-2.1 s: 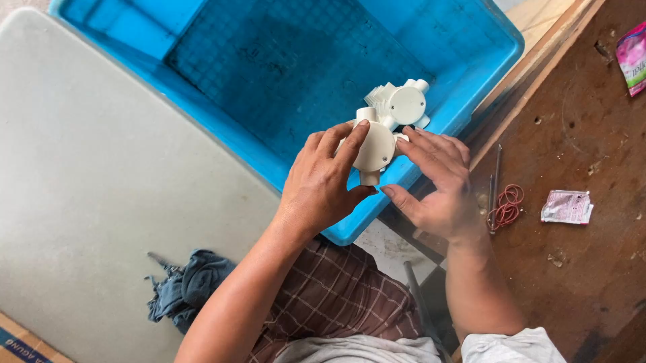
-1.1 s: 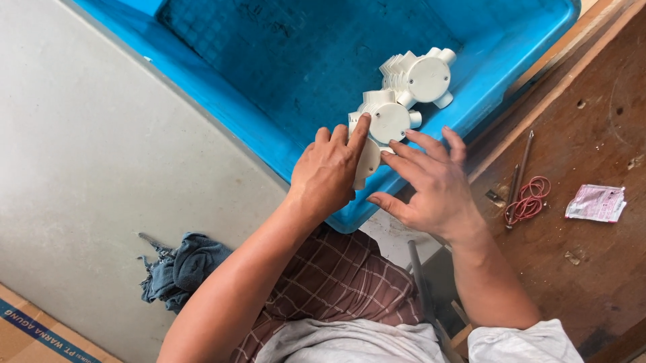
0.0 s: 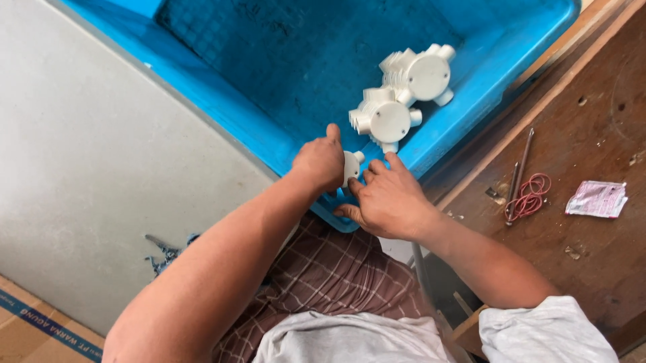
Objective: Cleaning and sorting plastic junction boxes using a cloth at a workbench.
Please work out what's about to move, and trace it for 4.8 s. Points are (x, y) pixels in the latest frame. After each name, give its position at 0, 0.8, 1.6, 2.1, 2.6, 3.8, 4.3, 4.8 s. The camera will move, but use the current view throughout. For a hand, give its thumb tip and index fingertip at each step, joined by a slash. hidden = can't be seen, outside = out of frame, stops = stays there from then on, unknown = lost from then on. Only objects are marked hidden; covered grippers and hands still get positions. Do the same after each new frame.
white plastic junction box: (347, 167) (348, 145) (348, 146) (346, 149) (350, 141) stops
left hand: (336, 166)/(334, 144) (341, 150)/(336, 132) (334, 162)/(330, 133) (331, 165)/(354, 138) (337, 152)/(348, 128) (340, 155)/(343, 149) (332, 159)/(337, 158) (335, 204)/(334, 175)
right hand: (333, 210)/(352, 182) (339, 195)/(363, 171) (338, 190)/(363, 164) (344, 180)/(362, 160) (344, 179)/(362, 160) (353, 180)/(361, 162) (364, 182)/(367, 159) (369, 217)/(367, 184)

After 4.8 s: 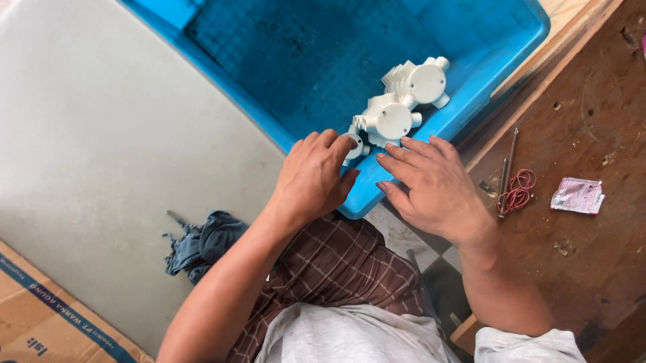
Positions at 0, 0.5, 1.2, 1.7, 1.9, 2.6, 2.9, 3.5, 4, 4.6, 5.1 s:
white plastic junction box: hidden hidden outside outside outside outside outside outside outside (105, 358) (157, 302)
left hand: (351, 173)/(350, 148) (236, 273)/(221, 248) outside outside outside outside outside outside outside outside (166, 343)/(108, 330)
right hand: (381, 184)/(378, 158) (270, 273)/(248, 248) outside outside outside outside outside outside outside outside outside/(100, 343)

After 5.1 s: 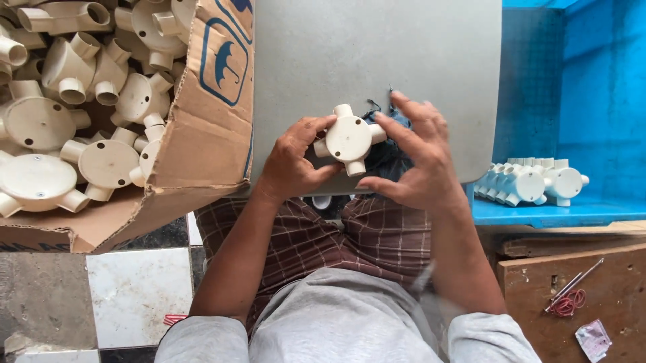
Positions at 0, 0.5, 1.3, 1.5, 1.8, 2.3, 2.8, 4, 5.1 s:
dark blue cloth: (388, 151) (414, 148) (364, 131) (361, 142) (369, 160) (366, 134) (366, 134) (366, 127) (370, 130)
left hand: (349, 169)/(336, 118) (344, 167)/(339, 119) (351, 171)/(344, 110) (354, 168)/(344, 110) (354, 170)/(345, 108) (363, 167)/(346, 108) (363, 165)/(347, 108) (361, 165)/(352, 113) (362, 171)/(355, 112)
right hand: (355, 186)/(378, 116) (406, 153)/(427, 131) (353, 124)/(358, 115) (353, 142)/(357, 135) (364, 159)/(367, 153) (342, 157)/(347, 138) (355, 127)/(361, 114) (356, 120)/(358, 114) (363, 128)/(365, 124)

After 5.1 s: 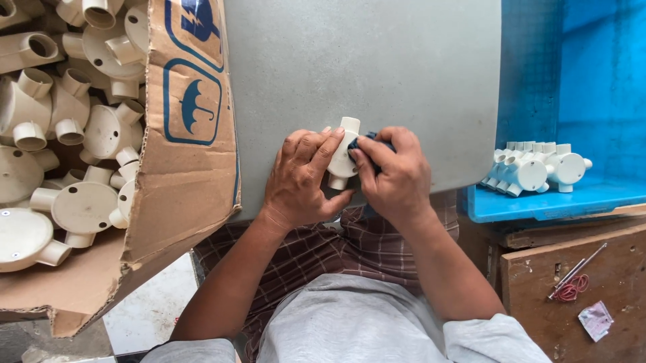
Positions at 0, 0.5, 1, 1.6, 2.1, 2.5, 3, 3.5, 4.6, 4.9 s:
dark blue cloth: (364, 147) (367, 160) (367, 157) (370, 152) (373, 167) (363, 170) (363, 149) (361, 138) (349, 134) (357, 155)
left hand: (358, 191)/(347, 132) (362, 199)/(345, 133) (362, 197)/(344, 132) (364, 200)/(344, 134) (365, 197)/(352, 130) (359, 187)/(349, 135) (353, 169)/(336, 127) (357, 187)/(341, 134) (359, 184)/(335, 145) (367, 189)/(341, 128)
right hand: (357, 149)/(359, 143) (362, 166)/(361, 156) (360, 165)/(363, 156) (365, 157)/(369, 149) (375, 170)/(374, 158) (350, 184)/(353, 169) (355, 160)/(355, 150) (358, 147)/(358, 137) (352, 135)/(357, 132) (360, 162)/(362, 158)

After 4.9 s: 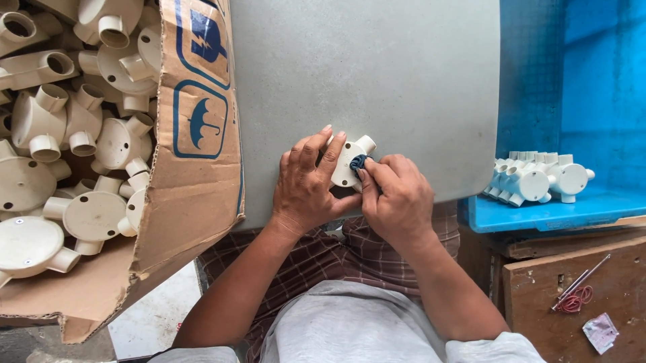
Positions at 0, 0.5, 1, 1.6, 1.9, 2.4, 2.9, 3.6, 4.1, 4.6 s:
dark blue cloth: (359, 163) (357, 161) (357, 152) (357, 151) (359, 165) (359, 153) (376, 156) (391, 164) (396, 169) (387, 172)
left hand: (368, 197)/(343, 137) (368, 194)/(342, 138) (368, 192)/(337, 139) (363, 190)/(353, 141) (361, 186)/(347, 138) (359, 198)/(343, 137) (352, 203)/(348, 138) (356, 189)/(342, 134) stops
right hand: (362, 170)/(364, 167) (362, 168)/(363, 163) (361, 161)/(362, 154) (360, 153)/(363, 147) (361, 170)/(363, 168) (363, 159)/(363, 154) (377, 157)/(376, 151) (384, 170)/(384, 168) (379, 167)/(389, 158) (367, 172)/(373, 160)

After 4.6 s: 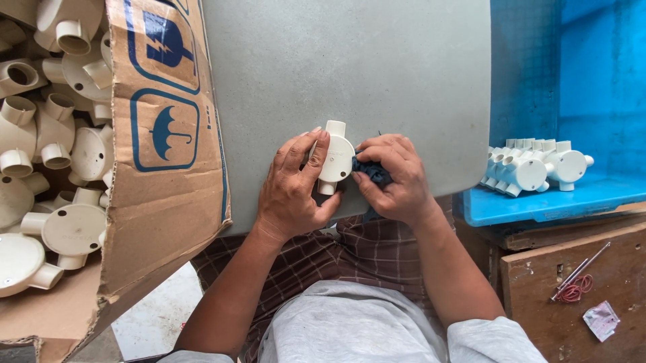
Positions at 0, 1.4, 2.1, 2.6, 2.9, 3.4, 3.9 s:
white plastic junction box: (334, 158) (338, 151) (339, 146) (338, 146) (338, 144) stops
dark blue cloth: (373, 171) (389, 164) (366, 172) (364, 173) (375, 178) (371, 175) (366, 167)
left hand: (343, 193)/(331, 134) (348, 187)/(326, 133) (345, 187)/(325, 130) (346, 183)/(325, 131) (349, 181)/(324, 131) (344, 169)/(336, 134) (334, 167)/(336, 136)
right hand: (353, 172)/(358, 160) (377, 163)/(394, 161) (361, 180)/(360, 168) (363, 185)/(357, 175) (378, 188)/(372, 180) (372, 185)/(369, 178) (359, 172)/(369, 168)

